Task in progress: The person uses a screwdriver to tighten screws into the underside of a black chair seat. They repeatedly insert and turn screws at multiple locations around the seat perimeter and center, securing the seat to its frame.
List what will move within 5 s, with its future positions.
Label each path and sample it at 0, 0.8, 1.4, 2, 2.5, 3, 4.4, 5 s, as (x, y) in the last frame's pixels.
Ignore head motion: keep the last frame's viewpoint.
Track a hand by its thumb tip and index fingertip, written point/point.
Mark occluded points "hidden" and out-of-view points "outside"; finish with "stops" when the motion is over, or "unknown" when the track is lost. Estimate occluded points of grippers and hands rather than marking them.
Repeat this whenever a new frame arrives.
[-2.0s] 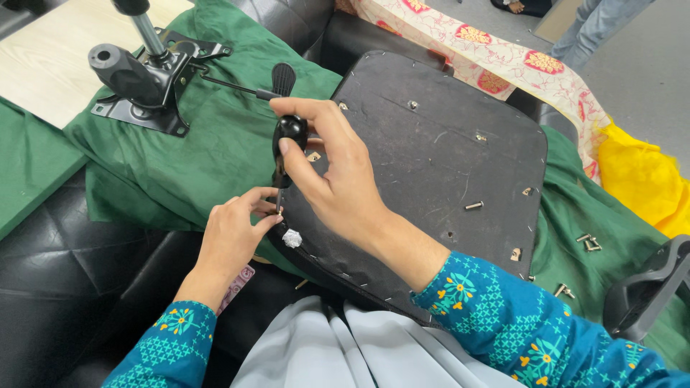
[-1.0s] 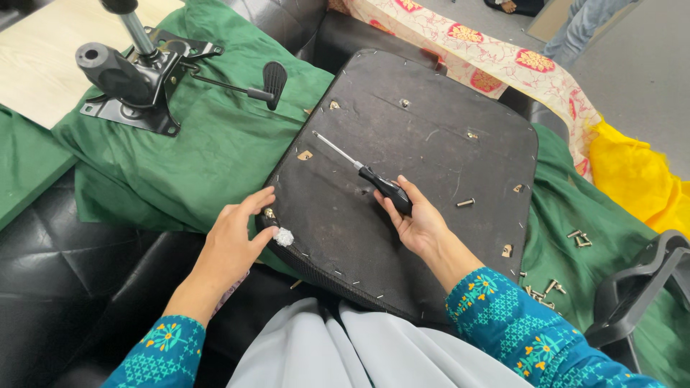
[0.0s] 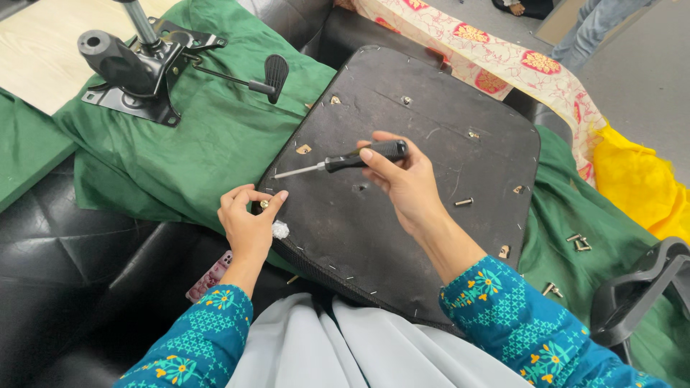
black-handled screwdriver: (345, 162) (297, 169) (291, 166) (271, 161) (246, 157) (244, 160) (248, 156) (251, 158)
left hand: (285, 198)/(272, 202) (269, 208)/(259, 206) (271, 208)/(259, 210) (276, 213)/(266, 205) (270, 217)/(261, 211) (268, 213)/(267, 202) (277, 211)/(265, 208) (272, 213)/(271, 204)
right hand: (367, 156)/(373, 137) (287, 174)/(295, 140) (279, 174)/(286, 139) (251, 161)/(257, 122) (234, 165)/(235, 124) (232, 162)/(231, 132) (240, 169)/(228, 117) (232, 167)/(232, 124)

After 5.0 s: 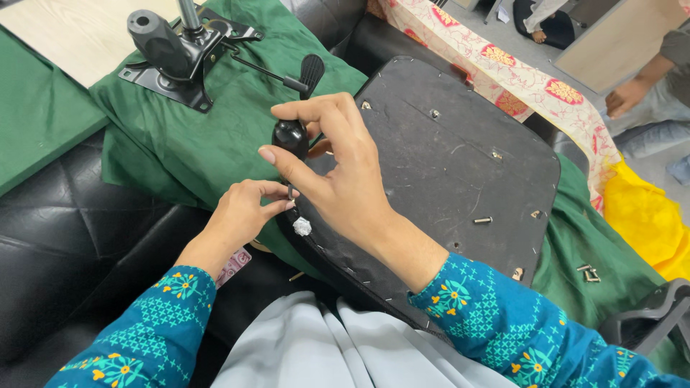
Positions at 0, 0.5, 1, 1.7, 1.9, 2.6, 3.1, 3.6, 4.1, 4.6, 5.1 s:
black-handled screwdriver: (290, 145) (296, 140) (303, 140) (310, 134) (306, 140) (324, 142) (331, 138) (323, 143) stops
right hand: (271, 152)/(277, 111) (278, 140)/(287, 109) (280, 137)/(284, 114) (305, 135)/(298, 97) (288, 146)/(293, 109) (299, 140)/(306, 117) (313, 143)/(314, 114) (305, 150)/(306, 123) (306, 149)/(300, 120) (304, 146)/(297, 121) (319, 146)/(307, 112)

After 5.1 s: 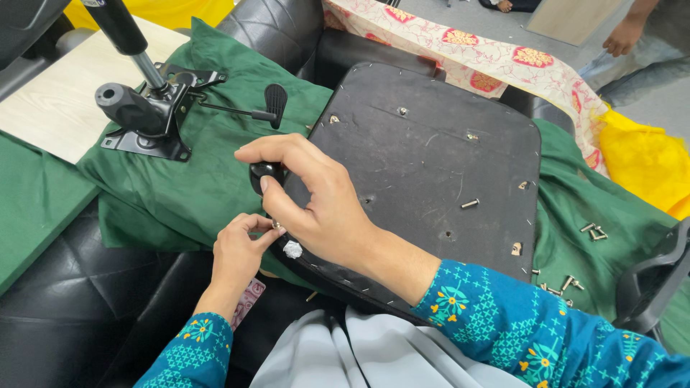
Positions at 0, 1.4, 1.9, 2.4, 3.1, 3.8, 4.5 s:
black-handled screwdriver: (265, 180) (269, 187) (268, 180) (258, 181) (301, 168) (351, 183) (348, 185)
right hand: (266, 185)/(245, 157) (257, 197)/(246, 175) (249, 204)/(241, 156) (250, 198)/(241, 152) (311, 143)/(318, 113) (364, 213)/(365, 186) (360, 213)/(359, 194)

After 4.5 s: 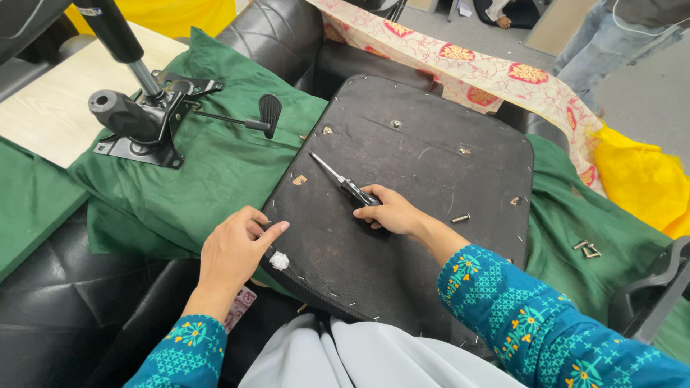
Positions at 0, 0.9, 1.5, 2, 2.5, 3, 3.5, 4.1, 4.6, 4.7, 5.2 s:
black-handled screwdriver: (346, 185) (350, 185) (354, 193) (356, 195) (359, 202) (364, 202) (366, 201) (366, 208) stops
metal screw: hidden (264, 230) (258, 222) (255, 223) (250, 218) (257, 221) (257, 216) (251, 220) (253, 220) (250, 217) (212, 188)
left hand: (283, 228)/(264, 227) (257, 237)/(264, 223) (254, 225)/(250, 218) (246, 226)/(248, 218) (242, 224)/(245, 213) (249, 220)/(243, 216) (257, 222)/(247, 199) (258, 222)/(243, 223) (258, 225)/(252, 216) (259, 221)/(247, 219) (226, 168)/(231, 195)
right hand: (357, 213)/(357, 195) (356, 216)/(356, 195) (361, 225)/(359, 207) (363, 226)/(360, 210) (367, 233)/(363, 214) (371, 229)/(372, 203) (374, 226)/(375, 203) (379, 218)/(372, 211) stops

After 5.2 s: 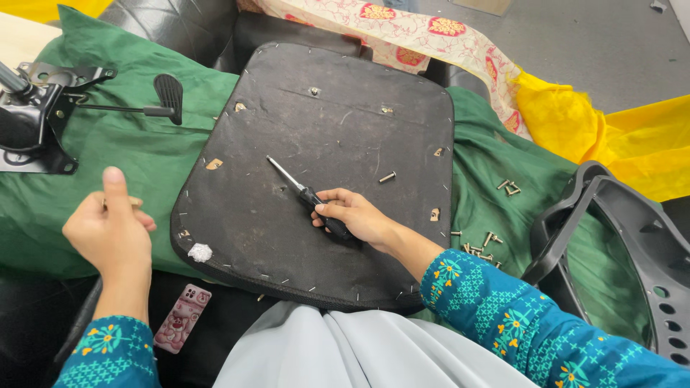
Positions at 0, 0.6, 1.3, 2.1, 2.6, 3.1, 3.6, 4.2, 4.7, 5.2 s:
black-handled screwdriver: (307, 195) (319, 201) (443, 166) (385, 150) (347, 92) (327, 55) (328, 53) (328, 54) (327, 54) (320, 52)
metal screw: (106, 204) (267, 162) (413, 191) (399, 191) (390, 191) stops
left hand: (125, 176)/(141, 206) (203, 142)/(274, 136) (378, 185)/(368, 172) (304, 185)/(271, 148) (294, 155)/(265, 122) (273, 145)/(241, 118) stops
right hand: (320, 205)/(315, 199) (331, 200)/(322, 194) (406, 185)/(427, 185) (383, 162)/(391, 153) (350, 88)/(362, 56) (330, 49)/(340, 14) (328, 48)/(337, 12) (328, 49)/(337, 15) (326, 50)/(332, 15) (319, 41)/(319, 16)

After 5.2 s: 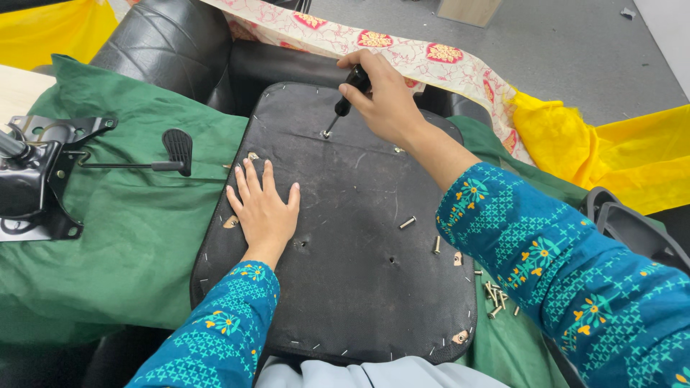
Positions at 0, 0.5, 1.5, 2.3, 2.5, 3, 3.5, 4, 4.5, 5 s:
black-handled screwdriver: (346, 101) (343, 107) (339, 106) (340, 99) (339, 107) (339, 103) (344, 102) (345, 102) (345, 96) (318, 91)
right hand: (344, 91)/(344, 67) (338, 92)/(341, 73) (338, 97)/(341, 78) (336, 99)/(336, 65) (335, 95)/(340, 70) (329, 94)/(336, 67) (341, 103)/(337, 66) (345, 89)/(349, 56) (340, 84)/(344, 57) (310, 84)/(312, 52)

